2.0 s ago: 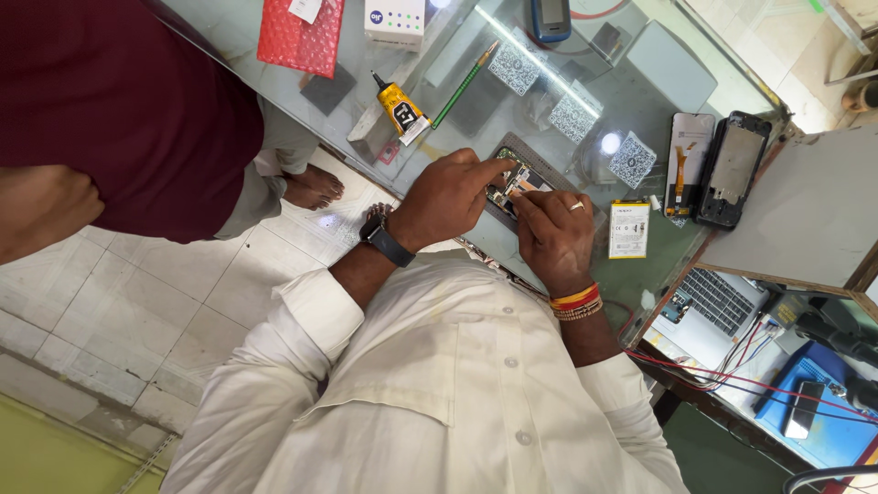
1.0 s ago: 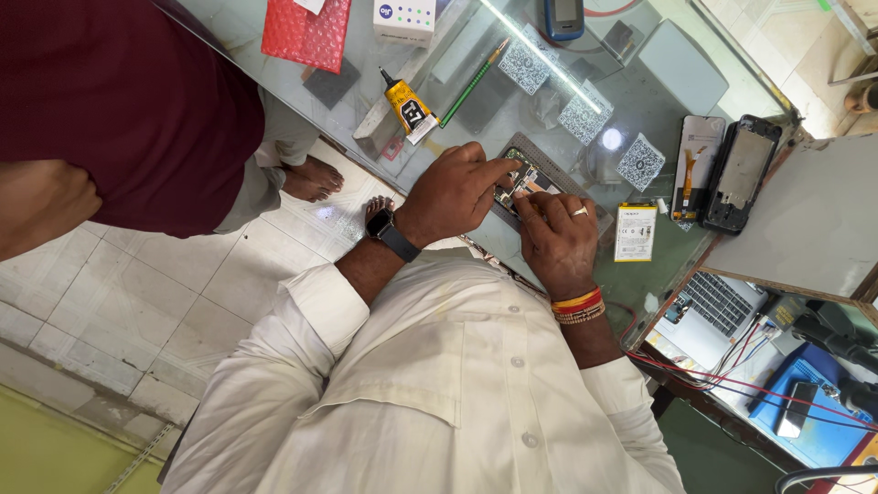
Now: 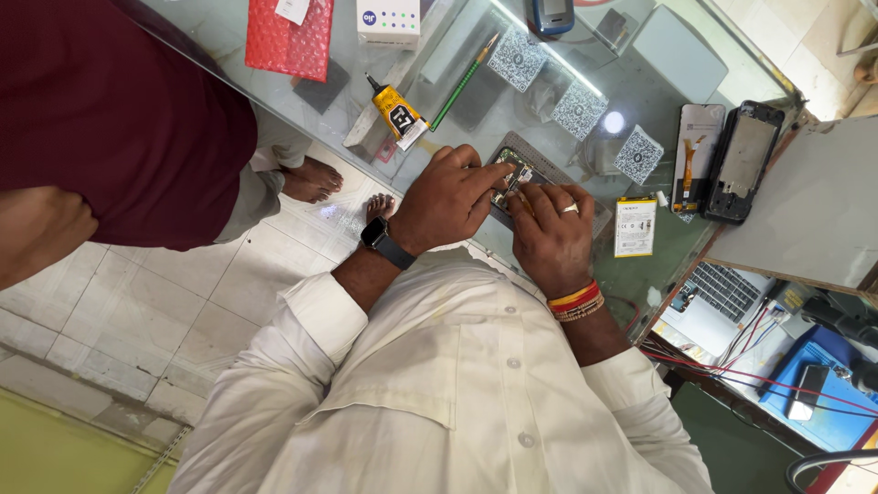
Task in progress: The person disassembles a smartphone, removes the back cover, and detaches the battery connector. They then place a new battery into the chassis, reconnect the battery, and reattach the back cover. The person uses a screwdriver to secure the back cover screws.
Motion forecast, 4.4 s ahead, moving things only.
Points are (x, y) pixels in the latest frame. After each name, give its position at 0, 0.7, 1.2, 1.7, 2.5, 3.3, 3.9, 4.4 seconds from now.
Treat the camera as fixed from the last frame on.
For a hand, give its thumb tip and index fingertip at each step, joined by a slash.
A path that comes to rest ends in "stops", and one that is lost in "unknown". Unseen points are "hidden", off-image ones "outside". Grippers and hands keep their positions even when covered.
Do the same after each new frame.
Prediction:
left hand: (490, 193)/(512, 164) (493, 198)/(513, 173) (494, 196)/(511, 172) (494, 198)/(511, 174) (492, 201)/(509, 186) (527, 204)/(526, 202) (521, 200)/(522, 198) (518, 199)/(521, 195)
right hand: (519, 212)/(512, 194) (522, 215)/(514, 194) (507, 209)/(508, 194) (516, 210)/(515, 196) (514, 213)/(512, 197) (559, 241)/(545, 223) (560, 238)/(543, 222) (557, 235)/(538, 220)

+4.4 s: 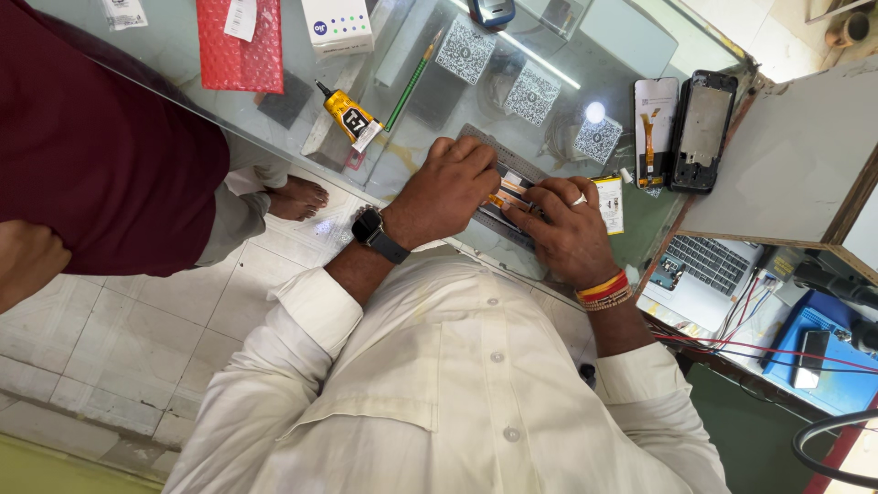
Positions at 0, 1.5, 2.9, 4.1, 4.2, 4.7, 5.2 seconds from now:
white phone battery with yellow edges: (609, 204) (609, 204) (609, 204) (581, 180) (557, 167) (504, 175) (506, 178)
left hand: (483, 191)/(486, 186) (471, 226)/(481, 209) (483, 245)/(481, 196) (482, 255)/(481, 198) (483, 251)/(480, 195) (488, 246)/(483, 196) (488, 238)/(484, 195)
right hand: (527, 222)/(505, 209) (509, 204)/(482, 189) (620, 208)/(645, 185) (590, 195)/(598, 181) (569, 174)/(576, 166) (519, 170)/(520, 161) (520, 170)/(513, 161)

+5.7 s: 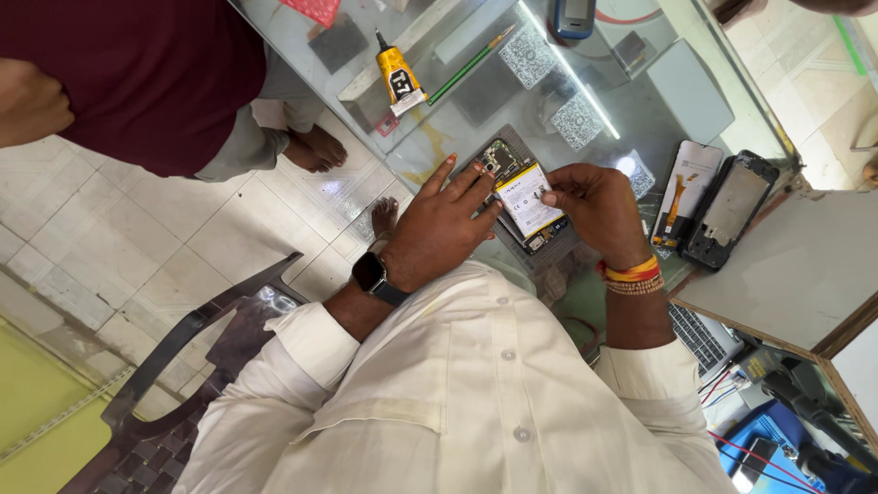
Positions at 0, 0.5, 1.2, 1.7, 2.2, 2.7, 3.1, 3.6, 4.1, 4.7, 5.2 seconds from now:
white phone battery with yellow edges: (528, 200) (528, 204) (520, 205) (521, 204) (526, 205) (514, 194) stops
left hand: (489, 239)/(495, 205) (483, 227)/(494, 205) (484, 229)/(499, 204) (481, 241)/(500, 204) (493, 252)/(512, 212) stops
right hand: (543, 197)/(544, 183) (540, 201)/(548, 186) (536, 206)/(543, 195) (542, 251)/(527, 223) (549, 257)/(537, 229) (528, 184)/(516, 164) (525, 188)/(514, 167) (527, 191)/(516, 167) (528, 187)/(515, 167) (522, 195)/(512, 172) (518, 174)/(527, 173)

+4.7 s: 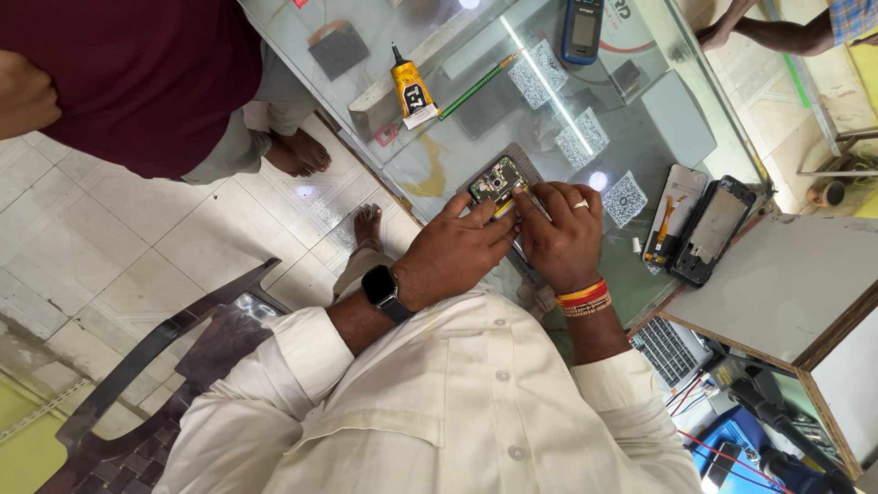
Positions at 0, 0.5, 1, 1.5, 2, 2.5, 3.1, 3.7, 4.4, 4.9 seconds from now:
right hand: (525, 210)/(516, 188) (520, 190)/(529, 189) (529, 191)/(534, 187) (524, 212)/(518, 187) (526, 213)/(517, 184) (524, 211)/(516, 182) (525, 212)/(520, 182) (527, 207)/(520, 181) (522, 216)/(508, 196) (520, 213)/(503, 196)

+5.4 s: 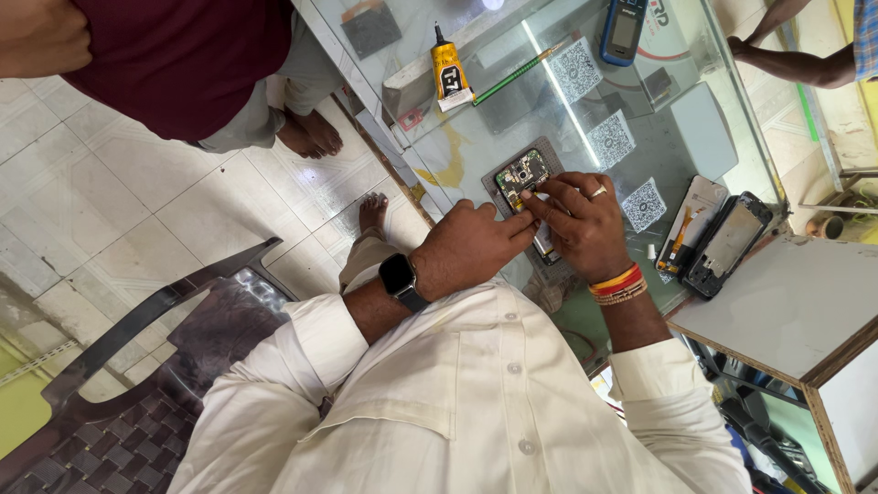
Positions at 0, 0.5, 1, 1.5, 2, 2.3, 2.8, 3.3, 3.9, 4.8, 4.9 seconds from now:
white phone battery with yellow edges: (535, 222) (535, 222) (536, 221) (536, 220) (532, 223) (538, 219) (536, 221) (537, 220) (534, 220) (536, 204) (540, 202)

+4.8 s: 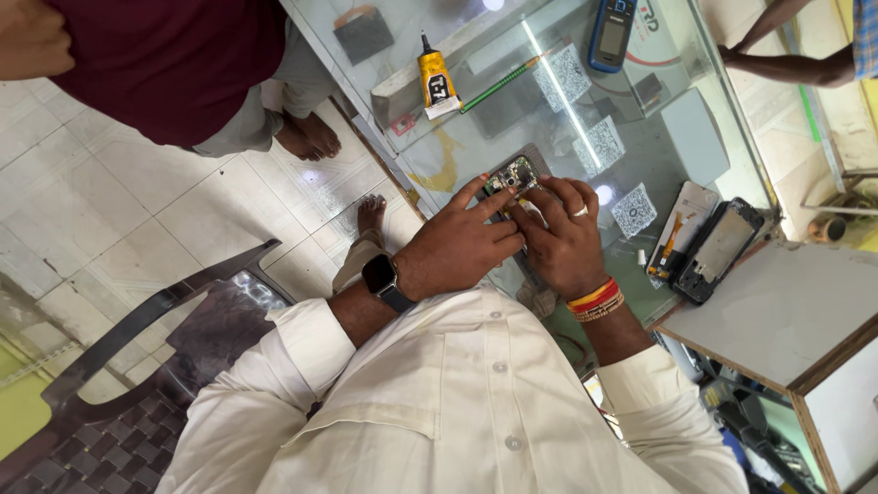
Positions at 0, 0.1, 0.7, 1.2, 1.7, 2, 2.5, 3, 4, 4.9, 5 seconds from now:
white phone battery with yellow edges: (524, 210) (529, 208) (533, 203) (538, 226) stops
black phone back frame with metal plate: (716, 250) (716, 250) (716, 250) (716, 250) (716, 250) (719, 250) (712, 237) (714, 237) (719, 232) (615, 200) (615, 200)
left hand: (503, 250)/(508, 240) (503, 254)/(509, 240) (498, 266)/(515, 237) (490, 272)/(519, 237) (477, 269)/(517, 232) (478, 269)/(518, 229) (491, 269)/(513, 217) (491, 266)/(516, 218) (501, 260)/(504, 228) (568, 172)/(578, 179) (571, 152)/(582, 175)
right hand: (522, 226)/(510, 203) (526, 222)/(513, 203) (525, 224)/(515, 200) (576, 241)/(581, 214) (601, 290)/(611, 283) (666, 273)/(675, 277) (672, 247)/(675, 258) (684, 250)/(685, 260) (701, 264)/(702, 271) (612, 249)/(622, 258) (604, 246)/(616, 256)

